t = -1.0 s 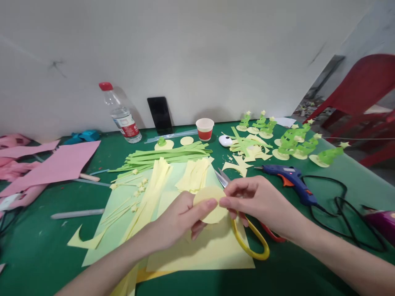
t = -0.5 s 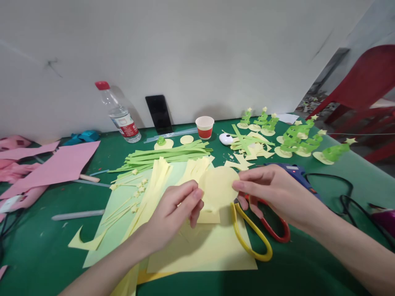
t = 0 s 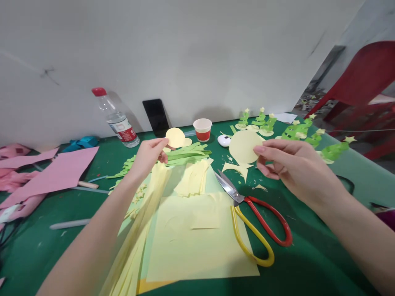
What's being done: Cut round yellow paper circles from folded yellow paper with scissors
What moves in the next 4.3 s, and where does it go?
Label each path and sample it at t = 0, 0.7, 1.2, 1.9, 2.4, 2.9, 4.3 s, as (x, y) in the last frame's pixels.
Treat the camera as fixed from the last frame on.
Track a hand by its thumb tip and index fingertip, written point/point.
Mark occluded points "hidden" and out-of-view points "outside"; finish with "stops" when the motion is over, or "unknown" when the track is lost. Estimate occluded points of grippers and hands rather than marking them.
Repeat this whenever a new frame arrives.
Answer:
yellow paper circle: (245, 147) (256, 141) (225, 194) (207, 203) stops
yellow paper circle: (175, 138) (185, 141) stops
large yellow paper sheet: (201, 238) (201, 238) (201, 238) (200, 237) (186, 237) (168, 181) (213, 211)
left hand: (171, 141)/(175, 147) (185, 141)/(182, 140) (185, 176)/(183, 181) (205, 277)/(214, 254) (188, 276)/(207, 252) (130, 173)/(146, 158) (216, 209)/(204, 188)
right hand: (252, 149)/(255, 158) (257, 147)/(260, 161) (226, 187)/(237, 201) (243, 223)/(242, 233) (240, 221)/(241, 230) (235, 228)/(211, 197) (241, 196)/(249, 216)

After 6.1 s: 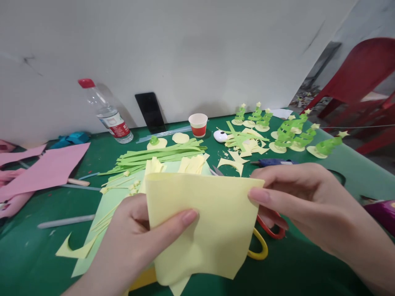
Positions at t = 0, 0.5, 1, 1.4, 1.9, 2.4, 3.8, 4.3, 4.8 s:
large yellow paper sheet: (202, 228) (206, 216) (197, 230) (226, 268) (220, 267) (216, 265) hidden (208, 233) (227, 201)
left hand: (199, 211)/(200, 222) (190, 186)/(179, 206) (188, 189)/(160, 212) (219, 246)/(181, 256) (215, 240)/(179, 250) (203, 245)/(166, 269) (171, 183)/(177, 177) (206, 226)/(216, 231) (173, 181)/(175, 185)
right hand: (240, 195)/(254, 218) (238, 177)/(252, 191) (263, 143)/(252, 153) (222, 240)/(224, 253) (224, 230)/(215, 238) (241, 215)/(247, 233) unknown

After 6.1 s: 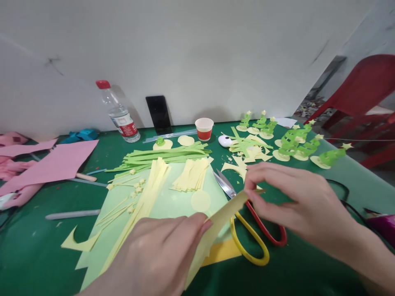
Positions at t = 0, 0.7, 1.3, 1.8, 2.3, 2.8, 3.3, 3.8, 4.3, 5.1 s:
large yellow paper sheet: (216, 226) (228, 237) (220, 218) (217, 226) (247, 198) (229, 229) (212, 229) (213, 239) (213, 235) (219, 262)
left hand: (200, 232)/(207, 232) (214, 245)/(208, 271) (196, 228)/(203, 239) (211, 219)/(220, 222) (172, 167)/(176, 169) (232, 272)/(232, 184) (220, 214)/(210, 216) (221, 227)/(206, 236) (221, 223)/(215, 230) (225, 224)/(198, 245)
right hand: (252, 189)/(248, 205) (227, 229)/(220, 243) (264, 163)/(259, 165) (238, 219)/(223, 229) (279, 178)/(267, 195) (230, 197)/(226, 209) (233, 206)/(229, 215) (232, 211)/(238, 234) (235, 211)/(244, 238) (221, 222)/(225, 235)

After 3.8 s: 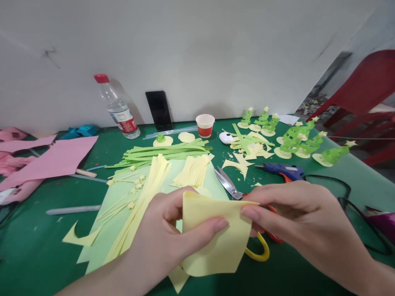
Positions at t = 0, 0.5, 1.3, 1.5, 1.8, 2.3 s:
large yellow paper sheet: (215, 236) (215, 232) (220, 258) (223, 255) (226, 245) (214, 260)
left hand: (223, 224)/(208, 233) (223, 219)/(216, 226) (226, 221)/(199, 241) (228, 222)/(208, 245) (222, 215)/(206, 243) (209, 237)/(199, 261)
right hand: (235, 208)/(240, 231) (238, 207)/(246, 234) (222, 218)/(226, 231) (226, 216)/(232, 234) (229, 208)/(234, 222) (262, 195)/(282, 220)

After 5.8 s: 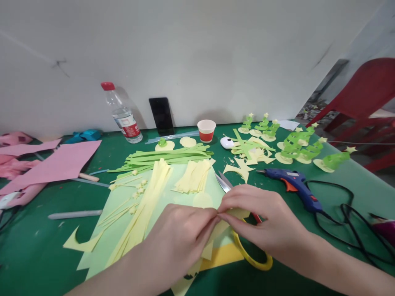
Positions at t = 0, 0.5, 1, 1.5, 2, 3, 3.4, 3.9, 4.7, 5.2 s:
yellow paper circle: (203, 201) (203, 201) (203, 201) (203, 201) (203, 201) (228, 224) hidden hidden hidden hidden
large yellow paper sheet: (222, 224) (208, 228) (220, 220) (222, 215) (255, 231) (248, 247) (236, 243) (228, 241) (231, 249) (231, 249)
left hand: (213, 216)/(217, 228) (198, 213)/(200, 227) (212, 213)/(223, 213) (204, 207)/(210, 218) (192, 175)/(199, 179) (222, 210)/(216, 217) (231, 219)/(228, 211) (229, 232)/(238, 220) (227, 241)/(234, 234) (232, 247)/(236, 232)
right hand: (222, 210)/(218, 218) (259, 177)/(260, 186) (235, 207)/(233, 222) (238, 205)/(236, 225) (254, 187)/(258, 196) (232, 203)/(243, 206) (222, 205)/(229, 214) (232, 212)/(241, 230) (233, 216)/(247, 235) (232, 215)/(245, 234)

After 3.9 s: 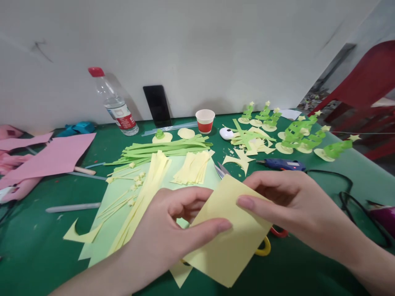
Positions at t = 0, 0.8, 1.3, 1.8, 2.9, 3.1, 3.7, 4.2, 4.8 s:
large yellow paper sheet: (228, 231) (231, 239) (232, 240) (231, 240) (231, 241) (231, 241) (244, 272) (237, 257) (234, 233)
left hand: (229, 222)/(239, 210) (227, 231)/(234, 224) (232, 237)/(237, 222) (232, 235)/(237, 231) (234, 234)/(237, 233) (234, 235)/(234, 234) (227, 236)/(215, 264) (218, 214)/(198, 242) (204, 195)/(199, 225)
right hand: (232, 202)/(242, 219) (234, 206)/(248, 225) (232, 205)/(246, 224) (235, 206)/(242, 225) (233, 209)/(243, 227) (231, 212)/(249, 229) (229, 243)/(256, 255) (233, 194)/(223, 212) (236, 198)/(222, 195)

